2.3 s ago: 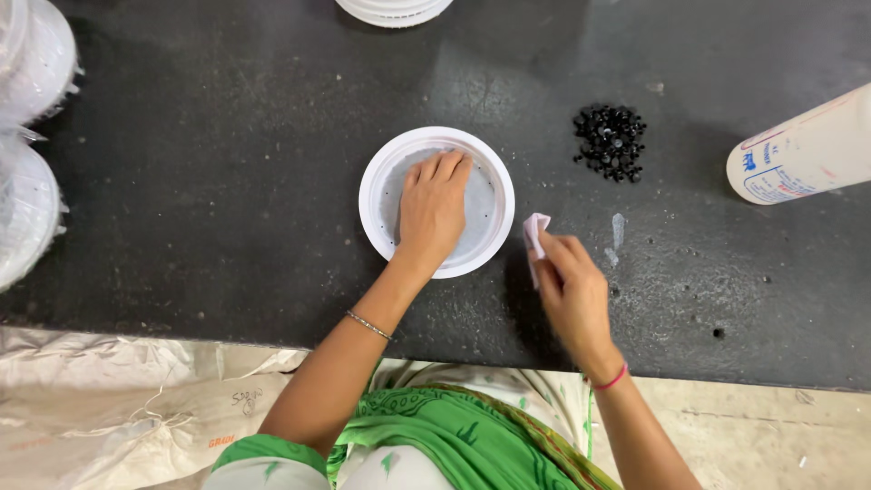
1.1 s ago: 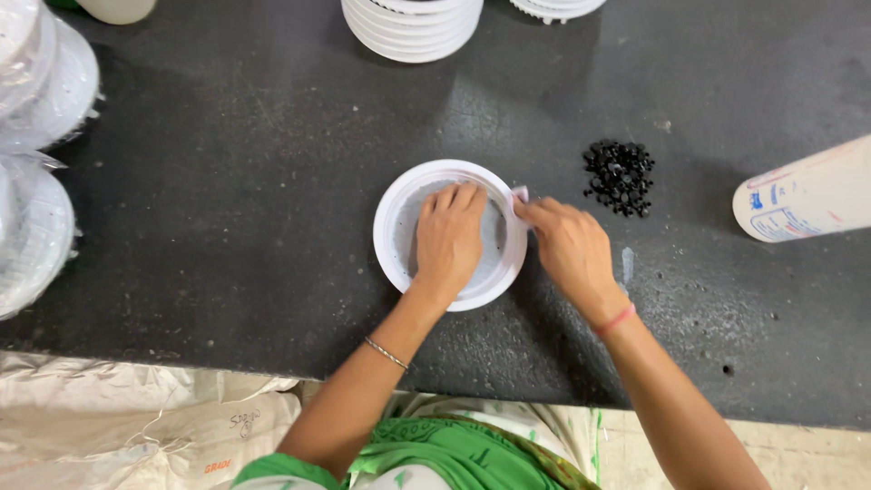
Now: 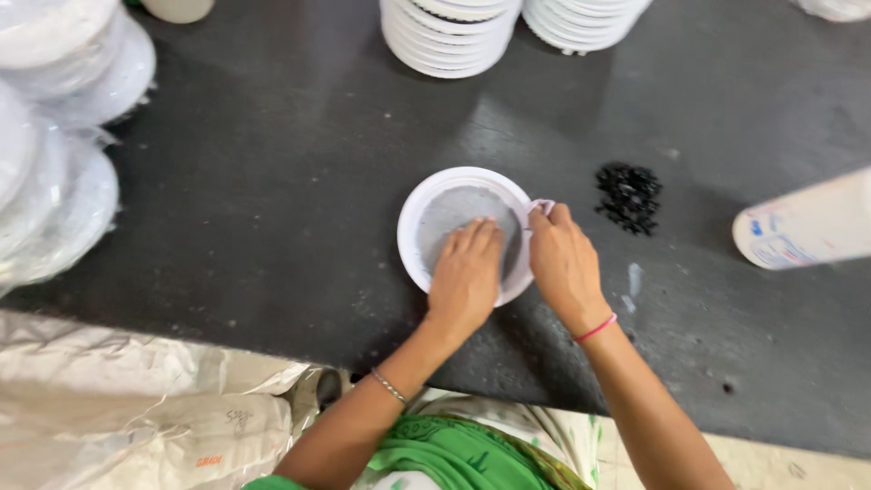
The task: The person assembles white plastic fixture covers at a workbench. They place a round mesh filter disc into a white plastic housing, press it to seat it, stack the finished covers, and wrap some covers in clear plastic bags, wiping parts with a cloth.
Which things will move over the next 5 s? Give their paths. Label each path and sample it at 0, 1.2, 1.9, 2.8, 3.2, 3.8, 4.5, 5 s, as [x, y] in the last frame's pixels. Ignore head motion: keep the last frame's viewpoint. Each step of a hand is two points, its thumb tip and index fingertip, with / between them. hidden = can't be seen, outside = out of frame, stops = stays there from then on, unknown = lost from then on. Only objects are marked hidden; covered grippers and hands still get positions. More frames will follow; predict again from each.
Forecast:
white round cover with grey disc: [470, 237] [478, 263] [497, 258] outside outside outside [562, 114] [523, 235]
pale pink cloth: [540, 212] [471, 334] [626, 275] [727, 226] [732, 221] [735, 216] [713, 212] [714, 211]
left hand: [494, 258]/[498, 229] [533, 440]/[532, 431] [439, 252]/[432, 247] outside outside outside [501, 79]/[504, 76] [493, 175]/[496, 183]
right hand: [539, 229]/[534, 218] [502, 351]/[463, 338] [651, 284]/[640, 274] [770, 228]/[770, 214] [771, 223]/[772, 208] [728, 233]/[784, 215] [758, 242]/[787, 226] [706, 251]/[715, 239]

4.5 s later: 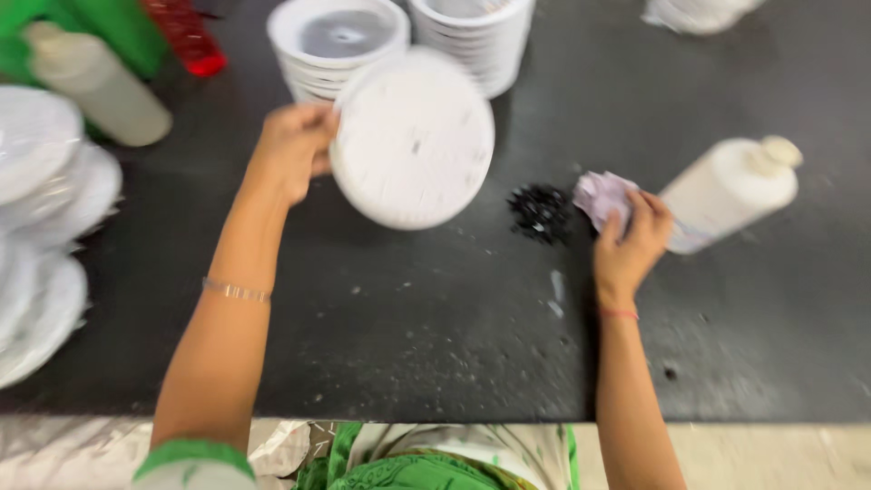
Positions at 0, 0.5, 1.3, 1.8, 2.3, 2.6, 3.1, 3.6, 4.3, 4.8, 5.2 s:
white round cover with grey disc: [414, 139] [429, 250] [424, 251] [421, 251] [421, 251] [417, 248] [415, 244] [429, 262] outside [333, 7] [323, 18]
small black plug: hidden hidden [423, 241] [414, 242] [413, 243] [415, 241] [431, 241] [444, 255] hidden hidden hidden
left hand: [335, 120]/[344, 117] [383, 202]/[392, 209] [377, 206]/[384, 207] [377, 206]/[382, 208] [378, 207]/[382, 209] [378, 202]/[383, 204] [380, 191]/[382, 198] [398, 205]/[410, 216] [335, 23]/[340, 13] [354, 32]/[360, 21] [182, 97]/[124, 52]
right hand: [616, 214]/[632, 194] [577, 232]/[583, 219] [425, 249]/[422, 235] [413, 248]/[412, 237] [411, 250]/[409, 238] [421, 235]/[432, 188] [430, 246]/[429, 183] [462, 224]/[478, 177] [480, 232]/[477, 222] [488, 229]/[486, 220] [488, 229]/[486, 221]

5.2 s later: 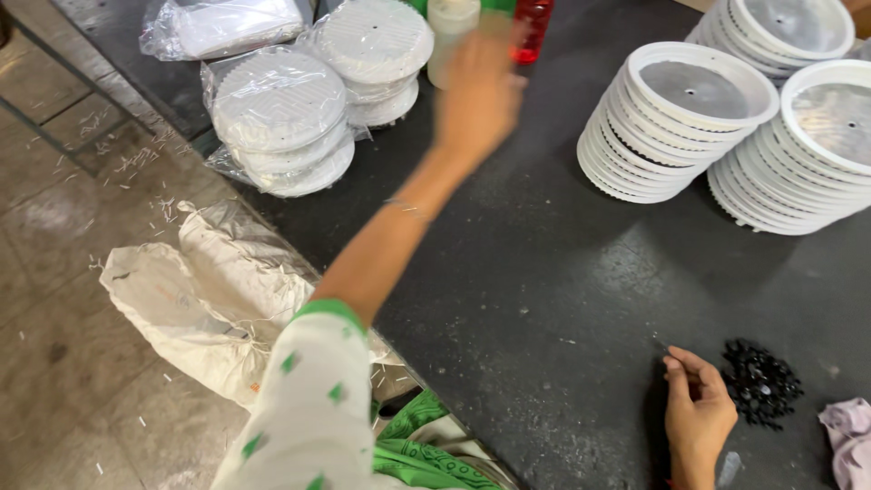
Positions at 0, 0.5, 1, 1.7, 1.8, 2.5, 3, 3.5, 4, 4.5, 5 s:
stack of bagged white covers: [295, 152] [295, 152] [327, 163] [459, 157] [462, 159] [452, 142] stops
white round ribbed cover: [279, 98] [279, 98] [321, 112] [477, 99] [476, 99] [551, 193] [598, 335] [592, 338] [592, 345] [566, 337] [610, 363]
white round ribbed cover: [280, 120] [280, 120] [321, 132] [471, 120] [471, 122] [547, 201] [596, 344] [574, 330] [573, 334] [540, 323] [592, 359]
clear plastic bag: [275, 102] [275, 102] [319, 115] [474, 103] [473, 103] [553, 189] [600, 326] [582, 330] [580, 332] [559, 333] [612, 363]
left hand: [516, 83]/[513, 29] [207, 67]/[237, 85] [255, 122]/[271, 134] [442, 136]/[392, 139] [429, 117]/[372, 112] [537, 184]/[520, 143] [557, 299]/[553, 251] [585, 342]/[598, 290] [569, 328]/[570, 319] [503, 277]/[513, 269] [617, 319]/[613, 312]
right hand: [673, 362]/[675, 352] [666, 358]/[667, 354] [661, 353]/[660, 346] [658, 359]/[658, 349] [657, 361]/[658, 350] [653, 362]/[655, 350] [633, 370]/[649, 342] [615, 352]/[618, 307] [608, 358]/[611, 349] [612, 399]/[613, 393] [627, 436]/[621, 402]

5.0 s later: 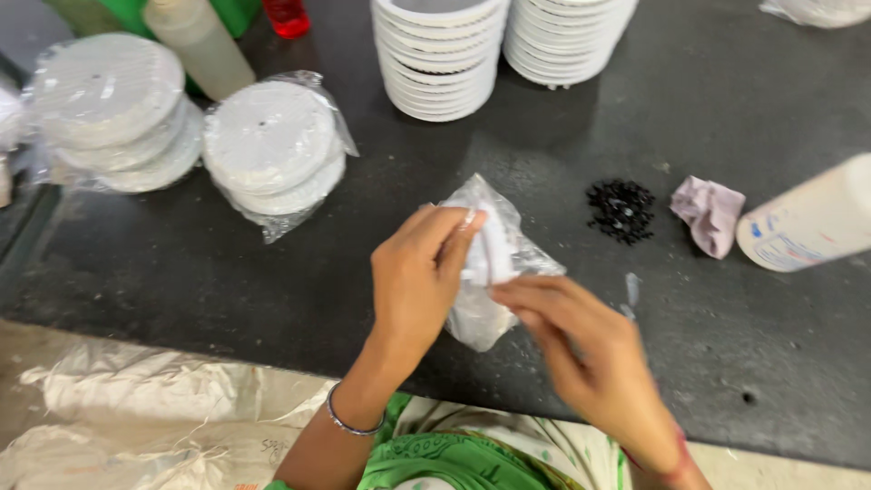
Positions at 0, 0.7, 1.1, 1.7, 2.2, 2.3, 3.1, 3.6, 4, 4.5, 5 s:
white round ribbed cover: [490, 261] [529, 303] [529, 308] [538, 246] [530, 230] [532, 229] [492, 237] [491, 237] [492, 238] [496, 270] [495, 269]
white round ribbed cover: [468, 269] [526, 311] [527, 314] [535, 252] hidden hidden hidden hidden hidden hidden hidden
clear plastic bag: [490, 261] [556, 307] [556, 315] [402, 274] [163, 361] hidden hidden hidden hidden hidden hidden
left hand: [474, 222]/[470, 218] [628, 347]/[638, 324] [490, 240]/[486, 250] [377, 286]/[355, 246] [163, 393]/[153, 373] [186, 395]/[182, 377] [321, 287]/[323, 283] [323, 309]/[324, 305] [336, 380]/[349, 381] [454, 201]/[460, 198] [458, 207]/[467, 203]
right hand: [534, 311]/[515, 287] [610, 319]/[605, 302] [606, 310]/[601, 310] [608, 258]/[603, 261] [615, 242]/[604, 255] [617, 243]/[608, 255] [571, 248]/[558, 247] [567, 247]/[557, 242] [558, 249]/[555, 236] [592, 296]/[588, 282] [637, 243]/[642, 236]

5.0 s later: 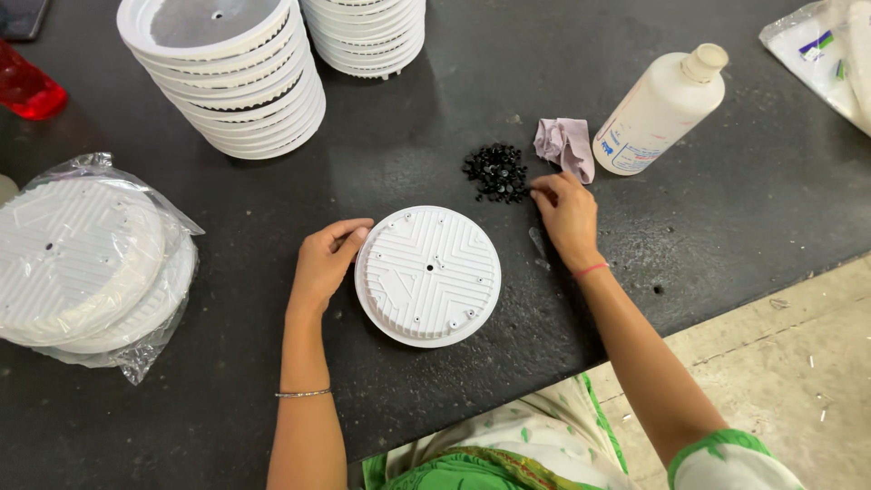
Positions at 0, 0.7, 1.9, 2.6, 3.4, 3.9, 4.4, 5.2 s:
white round ribbed cover: [427, 275] [430, 275] [428, 275] [431, 270] [499, 281] [642, 219] [588, 225] [309, 258]
white round ribbed cover: hidden hidden hidden hidden [430, 270] [430, 270] [438, 271] [477, 299]
small black plug: hidden [524, 197] [438, 262] [469, 268] [503, 274] [626, 243] [496, 250] [313, 261]
left hand: [363, 232]/[370, 223] [364, 230]/[370, 223] [356, 227]/[358, 216] [347, 226]/[345, 213] [468, 307]/[418, 269] [515, 318]/[491, 251] [486, 337]/[477, 304] [507, 378]/[511, 351]
right hand: [535, 194]/[536, 186] [526, 200]/[529, 188] [433, 267]/[401, 214] [437, 264]/[390, 208] [581, 252]/[547, 256] [728, 234]/[706, 215] [628, 248]/[641, 243] [383, 293]/[363, 271]

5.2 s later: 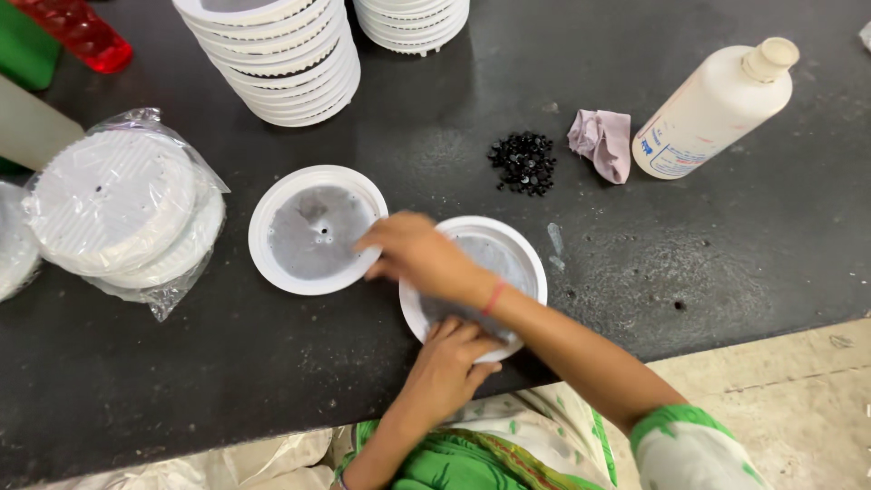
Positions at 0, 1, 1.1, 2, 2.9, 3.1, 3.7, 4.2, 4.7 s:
left hand: [494, 370]/[502, 344] [423, 280]/[432, 270] [414, 281]/[418, 264] [417, 286]/[411, 261] [417, 286]/[412, 261] [417, 286]/[412, 261] [415, 285]/[410, 261] [414, 285]/[408, 262] [420, 289]/[407, 262]
right hand: [383, 271]/[365, 247] [517, 182]/[514, 179] [519, 184]/[517, 179] [485, 288]/[480, 283] [484, 289]/[476, 280] [482, 292]/[475, 282] [485, 289]/[449, 225] [487, 281]/[438, 221] [483, 282]/[442, 207]

